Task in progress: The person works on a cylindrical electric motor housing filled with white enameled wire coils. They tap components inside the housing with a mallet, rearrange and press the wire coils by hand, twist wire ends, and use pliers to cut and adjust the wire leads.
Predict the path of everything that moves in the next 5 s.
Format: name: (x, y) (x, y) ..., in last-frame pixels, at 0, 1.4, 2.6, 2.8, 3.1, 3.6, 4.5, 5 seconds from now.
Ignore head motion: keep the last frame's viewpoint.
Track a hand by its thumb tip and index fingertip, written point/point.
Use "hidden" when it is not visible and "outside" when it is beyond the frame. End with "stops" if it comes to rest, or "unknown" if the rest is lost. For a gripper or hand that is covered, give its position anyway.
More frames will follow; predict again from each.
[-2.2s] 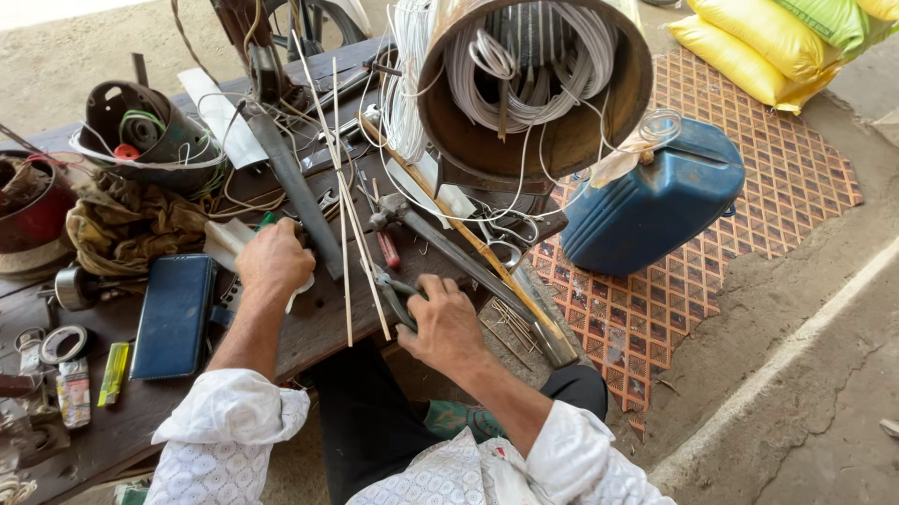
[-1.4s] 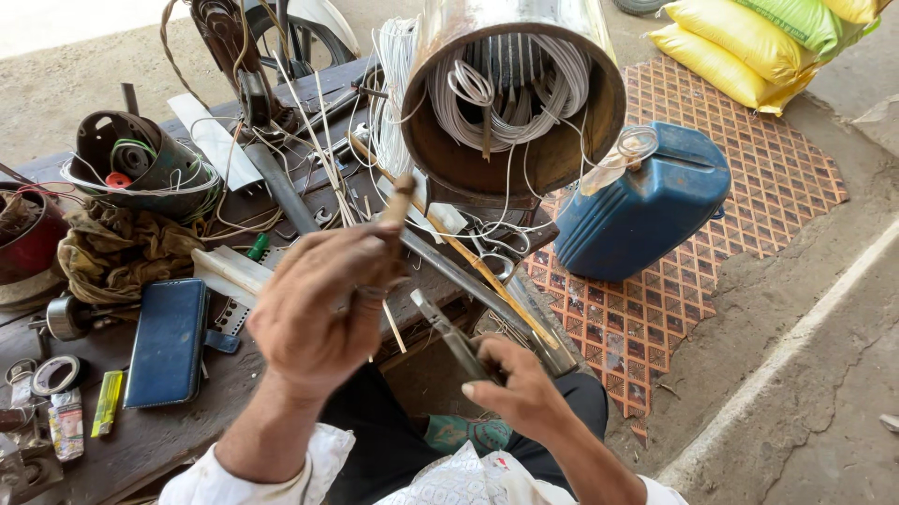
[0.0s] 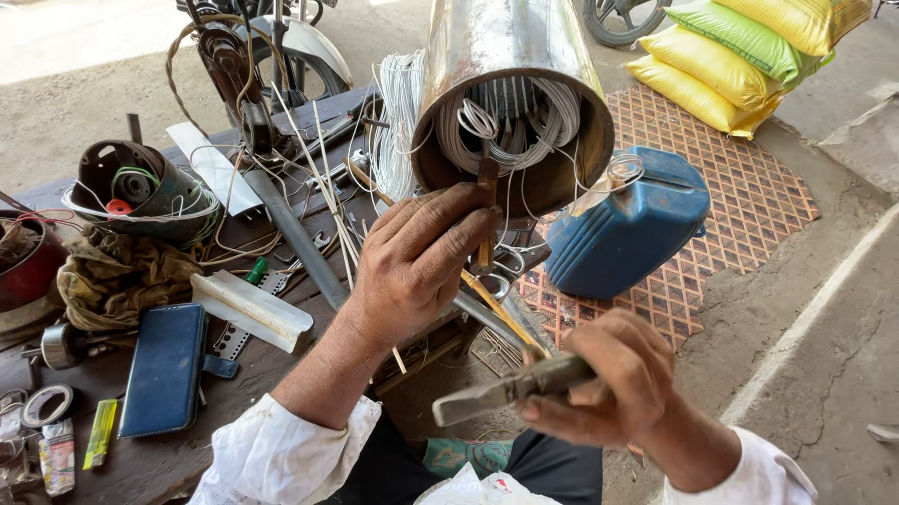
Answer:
green-handled pliers: (517, 389) (550, 332) (560, 272) (534, 349) (535, 337) (546, 279) (544, 269) (530, 340)
short wooden punch: (486, 210) (491, 196) (490, 182) (475, 196) (480, 186) stops
left hand: (474, 243)/(494, 208) (471, 233)/(495, 191) (469, 218)/(486, 172) (485, 211)/(472, 189) (471, 220)/(473, 183) (472, 205)/(481, 166) (470, 199)/(483, 161) (468, 202)/(472, 161)
right hand: (518, 368)/(529, 400) (533, 322)/(536, 334) (534, 293)/(544, 272) (536, 358)/(532, 361) (533, 346)/(535, 351) (532, 290)/(533, 276) (527, 298)/(532, 272) (529, 356)/(537, 347)

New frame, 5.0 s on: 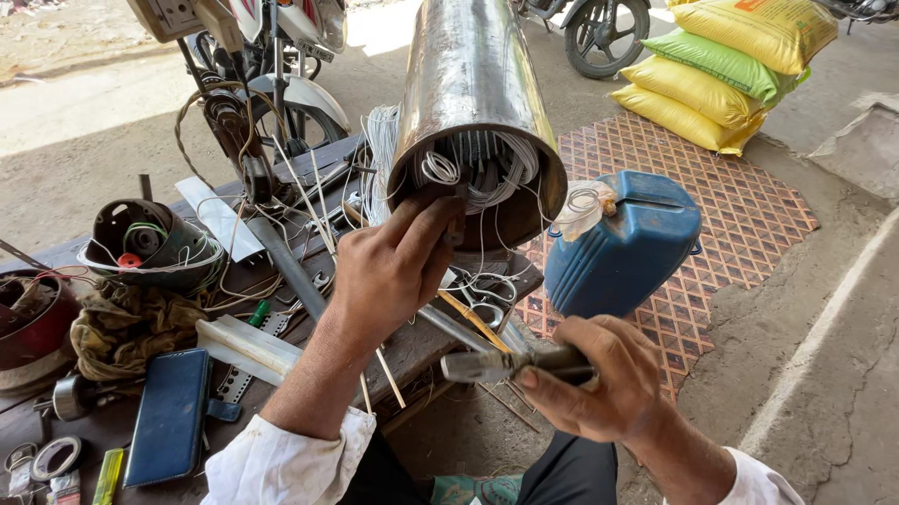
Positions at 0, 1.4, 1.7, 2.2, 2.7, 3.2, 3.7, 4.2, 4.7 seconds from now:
green-handled pliers: (517, 366) (478, 403) (497, 398) (458, 392) (478, 366) (415, 339) (410, 335) stops
short wooden punch: (457, 224) (464, 214) (250, 284) (362, 285) (285, 289) (354, 287) stops
small flat dark metal piece: hidden hidden (265, 258) hidden hidden hidden hidden (344, 278) (345, 280)
long thin bamboo stick: (333, 258) (333, 258) (333, 258) (333, 258) (333, 258) (333, 258) (327, 261) (315, 277) (313, 270)
long thin bamboo stick: (334, 267) (334, 267) (334, 267) (334, 267) (334, 267) (334, 267) (328, 282) (313, 292) (312, 292)
left hand: (453, 238)/(453, 200) (456, 251)/(453, 226) (235, 289)/(235, 275) (380, 287)/(376, 280) (303, 293)/(291, 284) (356, 291)/(350, 287) (350, 270)/(349, 274) (331, 294)/(337, 275) (334, 299)/(334, 274)
right hand: (520, 382)/(521, 373) (495, 420)/(481, 403) (520, 426)/(502, 396) (489, 429)/(460, 377) (500, 402)/(485, 355) (427, 372)/(417, 331) (422, 371)/(414, 328) (416, 371)/(410, 328) (414, 372)/(410, 330)

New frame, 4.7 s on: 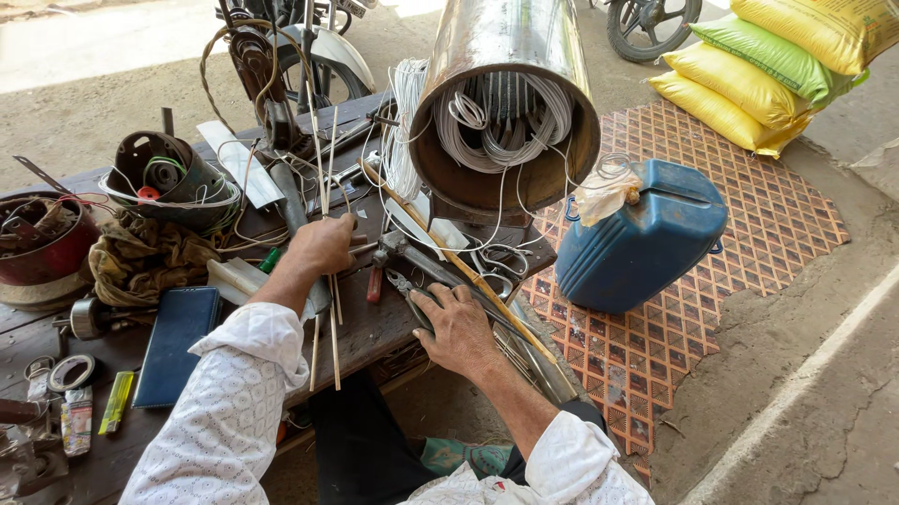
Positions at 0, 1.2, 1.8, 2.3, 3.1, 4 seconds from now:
green-handled pliers: (412, 297) (427, 310) stops
short wooden punch: (361, 248) (408, 204) (453, 235) (500, 267) hidden (506, 206)
short thin bamboo stick: hidden (501, 280) (576, 252) (546, 194) (512, 150) hidden
long thin bamboo stick: (323, 245) (319, 222) stops
left hand: (344, 256)/(346, 231) (450, 198)/(389, 95) (471, 117)/(492, 43) (531, 250)/(513, 147) (486, 226)/(492, 169) (484, 210)/(499, 140)
right hand: (416, 335)/(416, 293) (523, 316)/(534, 300) (610, 291)/(626, 280) (592, 234)/(597, 219) (540, 205)/(531, 167) (520, 215)/(511, 190)

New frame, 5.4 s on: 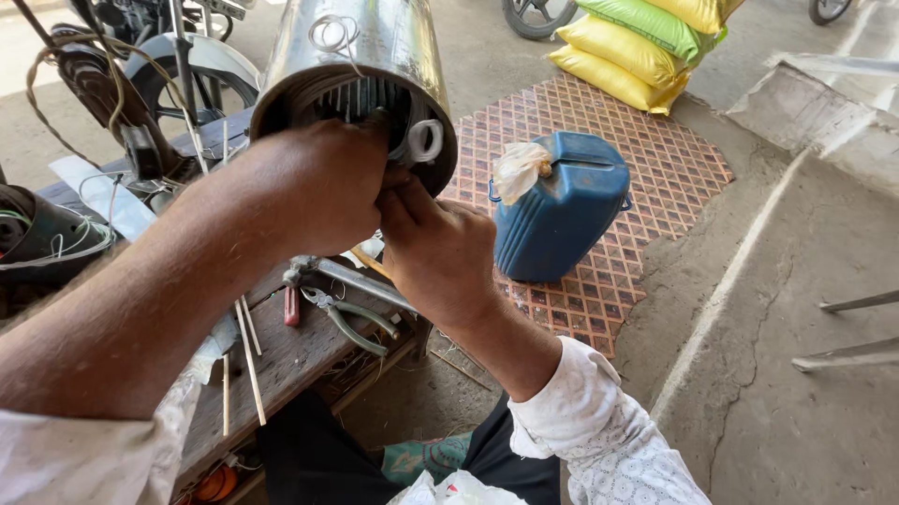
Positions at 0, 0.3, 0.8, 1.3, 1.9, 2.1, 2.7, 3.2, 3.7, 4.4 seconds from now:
green-handled pliers: (344, 314) (344, 314) (344, 314) (384, 357) (470, 449) (415, 334) (410, 392) (377, 420) (399, 330) (409, 265)
short wooden punch: (395, 178) (389, 180) (202, 322) (373, 308) (395, 258) (394, 256) (387, 249) (384, 236) (390, 225) (393, 203)
small flat dark metal piece: hidden hidden (252, 340) (403, 313) (423, 244) (422, 245) (420, 247) (418, 241) (413, 242) hidden
left hand: (357, 210)/(359, 188) (372, 188)/(378, 113) (239, 348)/(237, 314) (401, 342)/(407, 310) (412, 286)/(415, 256) (409, 287)/(414, 249) (397, 273)/(399, 244) (396, 254)/(397, 230) (405, 254)/(397, 219) (401, 238)/(402, 199)
right hand: (396, 218)/(386, 198) (394, 203)/(383, 192) (386, 352)/(397, 329) (345, 355)/(358, 334) (465, 446)/(514, 394) (447, 355)/(437, 345) (429, 380)/(415, 376) (444, 377)/(427, 434) (437, 348)/(424, 334) (447, 309)/(430, 281)

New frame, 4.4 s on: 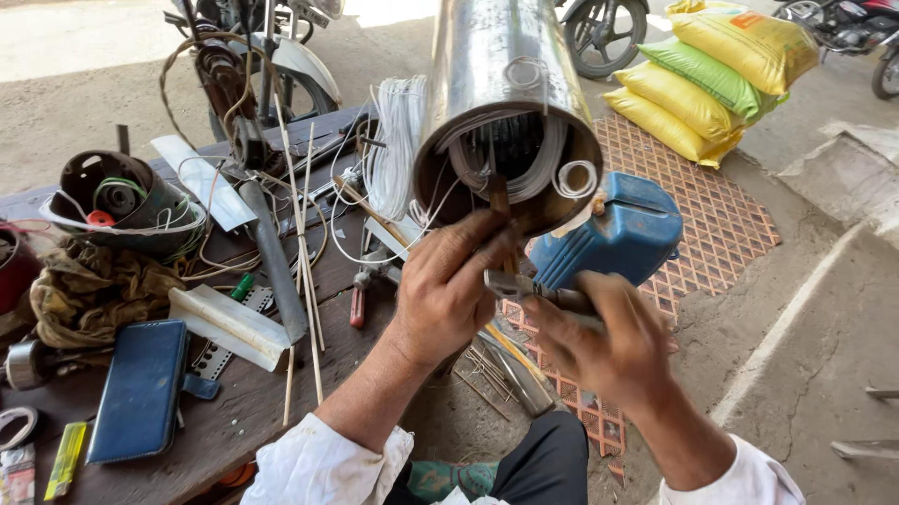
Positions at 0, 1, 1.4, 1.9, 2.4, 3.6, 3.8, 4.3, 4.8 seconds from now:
green-handled pliers: (544, 296) (578, 427) (559, 349) (539, 280) (543, 299) (538, 270) (568, 344) (543, 300) (544, 269)
short wooden punch: (503, 229) (498, 217) (499, 213) (501, 205) (504, 204) (504, 195) stops
left hand: (502, 263)/(515, 227) (480, 252)/(505, 211) (483, 248)/(502, 208) (499, 244)/(504, 195) (496, 236)/(503, 191) (506, 222)/(504, 181) (507, 218)/(504, 184) (505, 229)/(507, 186) (501, 235)/(510, 184)
right hand: (527, 338)/(525, 309) (549, 441)/(559, 449) (528, 354)/(530, 345) (536, 313)/(538, 287) (527, 320)/(542, 289) (527, 307)/(540, 260) (525, 359)/(565, 347) (527, 320)/(546, 290) (537, 310)/(550, 258)

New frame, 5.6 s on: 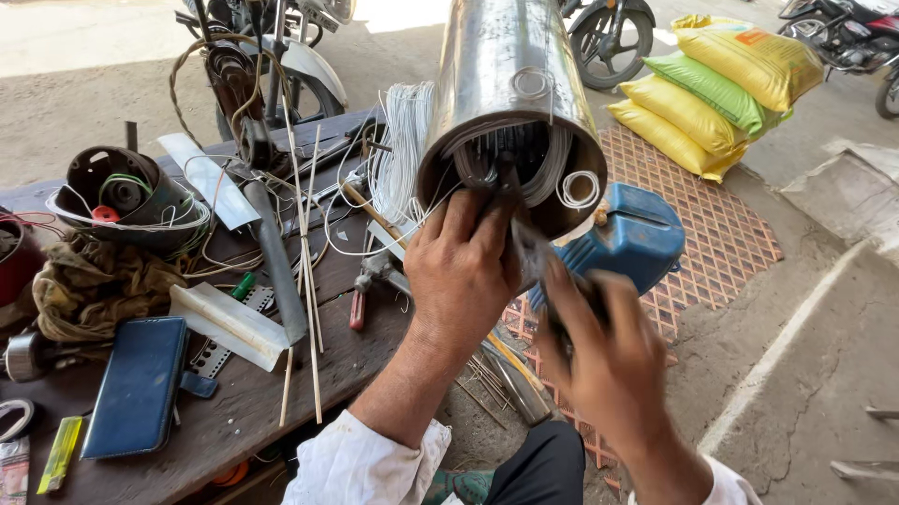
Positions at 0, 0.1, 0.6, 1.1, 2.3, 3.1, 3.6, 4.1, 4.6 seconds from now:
green-handled pliers: (548, 276) (544, 274) (522, 406) (475, 379) (556, 346) (533, 283) (475, 387) (463, 409) (473, 410)
short wooden punch: (510, 196) (510, 195) (511, 225) (483, 279) (502, 203) (503, 196) (421, 318) (501, 197) (441, 307)
left hand: (508, 234)/(504, 195) (507, 231)/(508, 188) (510, 245)/(501, 222) (498, 298)/(490, 266) (497, 215)/(496, 178) (498, 217)/(503, 173) (436, 337)/(417, 309) (482, 244)/(495, 192) (447, 328)/(421, 322)
right hand: (542, 322)/(551, 264) (541, 324)/(551, 264) (513, 422)/(529, 409) (466, 392)/(466, 347) (514, 359)/(547, 347) (520, 319)/(537, 274) (483, 419)/(467, 371) (469, 430)/(459, 391) (472, 433)/(465, 394)

